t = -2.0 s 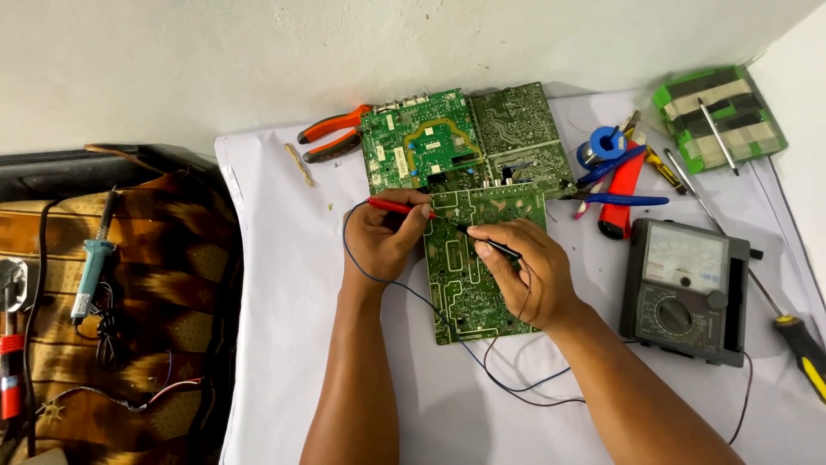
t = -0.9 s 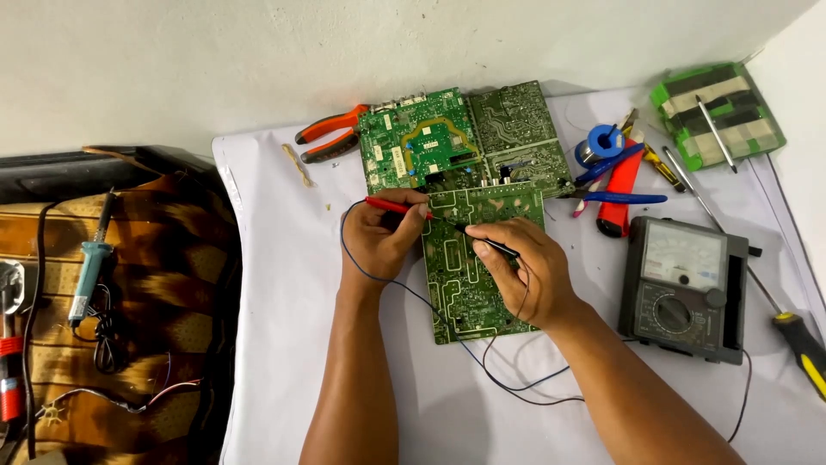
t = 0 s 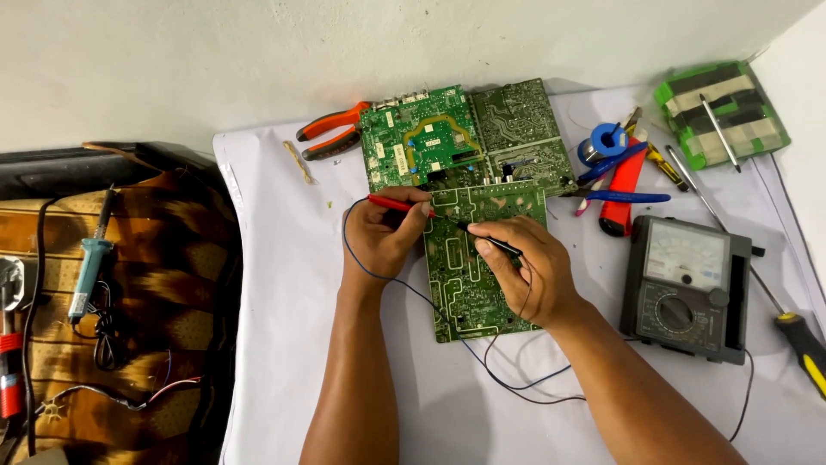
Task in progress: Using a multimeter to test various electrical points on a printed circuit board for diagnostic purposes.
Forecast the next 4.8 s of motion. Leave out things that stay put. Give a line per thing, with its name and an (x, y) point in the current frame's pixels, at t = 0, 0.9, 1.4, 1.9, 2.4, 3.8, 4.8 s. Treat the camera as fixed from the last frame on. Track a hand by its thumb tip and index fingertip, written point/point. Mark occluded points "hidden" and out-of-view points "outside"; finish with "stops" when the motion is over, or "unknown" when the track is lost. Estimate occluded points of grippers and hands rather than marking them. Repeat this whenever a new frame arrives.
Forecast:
left hand: (425, 204)/(427, 197) (426, 205)/(428, 198) (426, 206)/(428, 199) (425, 205)/(427, 199) (428, 205)/(428, 198) (414, 189)/(410, 188) (419, 190)/(417, 186)

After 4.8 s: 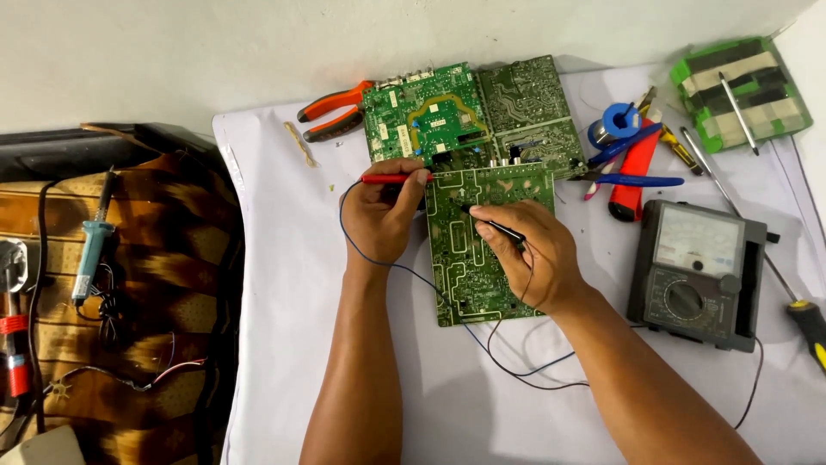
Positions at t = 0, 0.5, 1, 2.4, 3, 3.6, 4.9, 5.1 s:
red multimeter probe: (391, 178) (397, 170) (386, 170) (388, 174) (403, 188) (412, 193) stops
black multimeter probe: (494, 225) (492, 219) (489, 222) (511, 208) (520, 216) (526, 219) (503, 237) (503, 238)
left hand: (419, 173)/(417, 168) (426, 172)/(421, 163) (428, 169)/(427, 161) (415, 167)/(416, 162) (438, 186)/(433, 180) (444, 198)/(441, 193) (431, 206)/(438, 201) (433, 204)/(440, 202)
right hand: (485, 227)/(477, 214) (483, 222)/(473, 209) (487, 219)/(481, 203) (501, 203)/(493, 193) (505, 207)/(498, 204) (514, 213)/(503, 213) (491, 238)/(483, 236) (492, 237)/(484, 237)

